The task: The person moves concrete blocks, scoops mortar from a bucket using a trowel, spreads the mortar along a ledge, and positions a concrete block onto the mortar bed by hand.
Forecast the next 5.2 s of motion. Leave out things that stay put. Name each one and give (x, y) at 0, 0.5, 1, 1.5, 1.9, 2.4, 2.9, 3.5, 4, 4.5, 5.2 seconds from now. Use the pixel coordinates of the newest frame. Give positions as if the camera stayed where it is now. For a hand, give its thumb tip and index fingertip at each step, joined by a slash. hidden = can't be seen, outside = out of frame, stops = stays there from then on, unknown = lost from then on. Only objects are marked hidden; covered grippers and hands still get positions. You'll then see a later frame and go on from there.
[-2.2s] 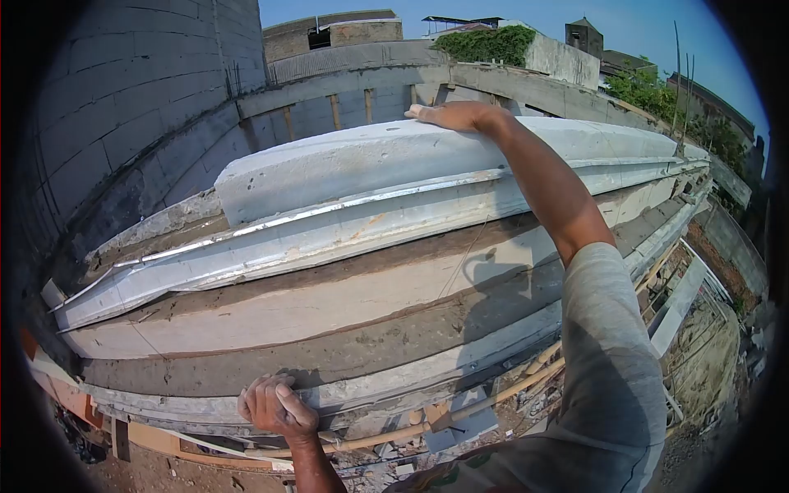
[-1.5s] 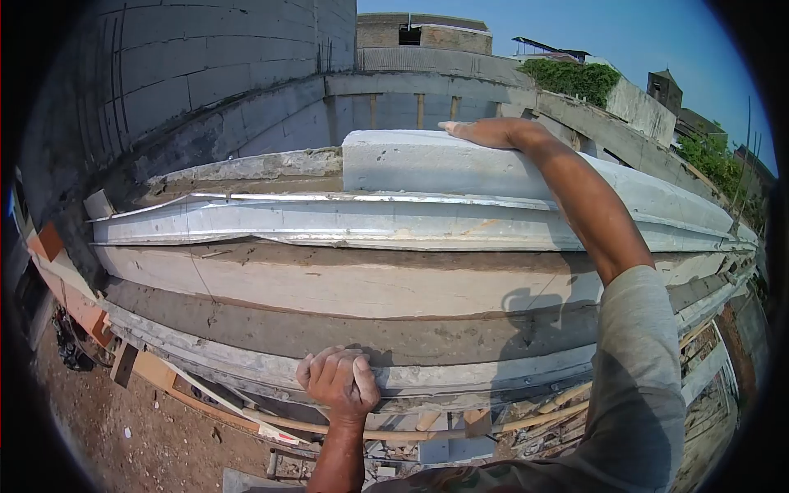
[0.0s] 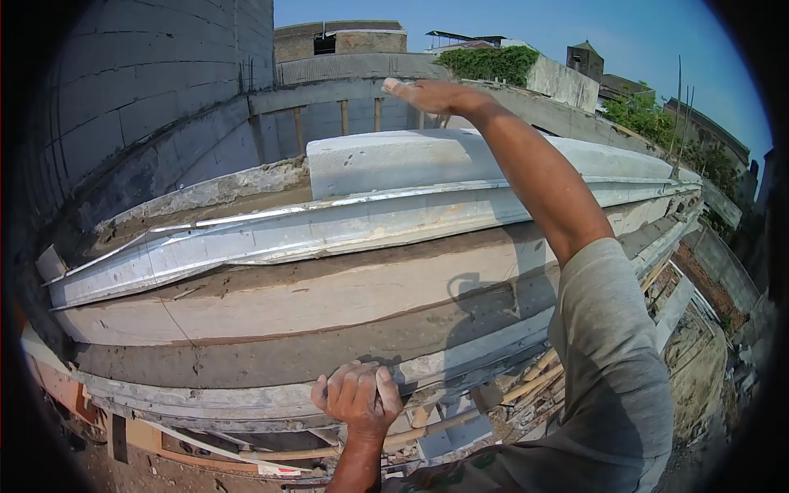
white concrete block: (413, 161) (406, 161) (418, 160) (448, 160) (420, 159) (425, 159) (416, 159) (425, 160) (437, 158) (447, 157) (440, 175)
thin tie wire: hidden (515, 257) (515, 257) (515, 257) (515, 257) (515, 257) (515, 257) (515, 257) (527, 254) (541, 251) (492, 195)
left hand: (378, 371)/(377, 379) (378, 368)/(379, 375) (376, 368)/(377, 374) (377, 369)/(377, 380) (374, 360)/(370, 359) (351, 135)/(315, 140) (360, 139)/(326, 150) (363, 140)/(327, 146) (362, 144)/(325, 142) (452, 123)/(417, 122) (468, 131)/(439, 133)
right hand: (383, 89)/(398, 90) (400, 121)/(410, 126) (450, 123)/(461, 125) (472, 97)/(478, 113) (481, 126)/(489, 136) (478, 125)/(483, 131) (471, 60)/(480, 80) (467, 83)/(481, 107) (507, 294)/(507, 280) (570, 244)/(580, 231) (488, 110)/(494, 105)

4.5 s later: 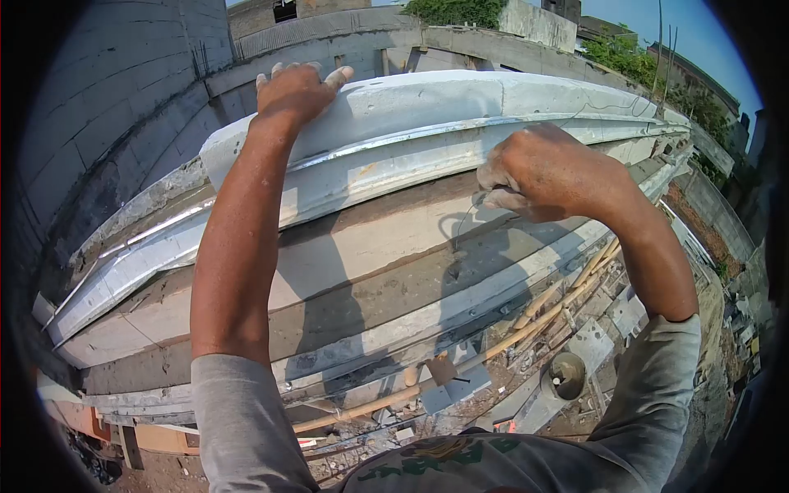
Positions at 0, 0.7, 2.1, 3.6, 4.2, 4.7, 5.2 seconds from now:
white concrete block: (367, 111) (383, 118) stops
thin tie wire: (472, 210) (422, 146) (407, 166) (399, 173) (397, 169) (410, 167) (413, 164)
left hand: (346, 76)/(315, 84) (376, 80)/(351, 88) (394, 76)/(385, 89) (396, 75)/(375, 94) (404, 76)/(371, 89) (400, 74)/(358, 85) (400, 74)/(368, 86)
right hand: (502, 202)/(515, 185) (399, 51)/(406, 45) (394, 80)/(396, 83) (402, 80)/(385, 86) (405, 80)/(392, 84) (403, 81)/(399, 88) (400, 82)/(396, 89)

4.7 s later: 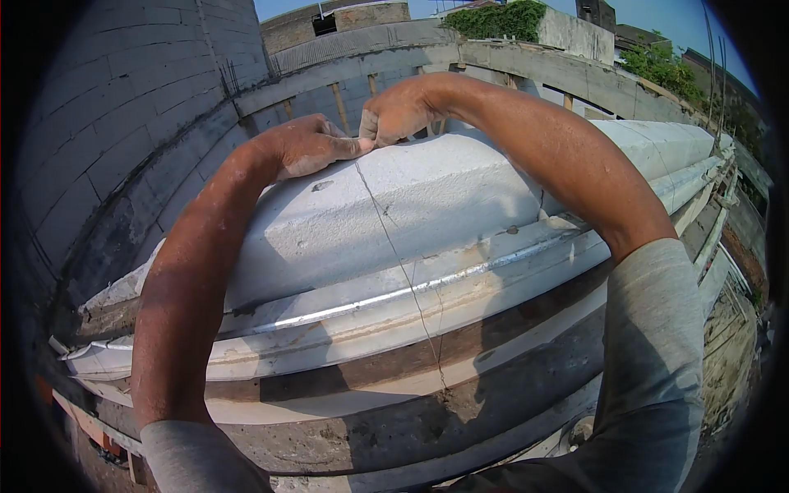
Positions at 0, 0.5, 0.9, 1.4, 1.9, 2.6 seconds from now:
thin tie wire: (406, 274) (409, 271) (416, 271) (423, 262) (430, 248) (424, 257)
left hand: (377, 148)/(330, 157) (375, 150)/(340, 162) (368, 151)/(350, 167) (372, 158)/(349, 166) (376, 154)/(341, 169) (387, 143)/(358, 152)
right hand: (387, 155)/(384, 162) (383, 157)/(381, 164) (379, 156)/(377, 165) (378, 158)/(378, 164) (372, 158)/(374, 160) (364, 156)/(379, 158)

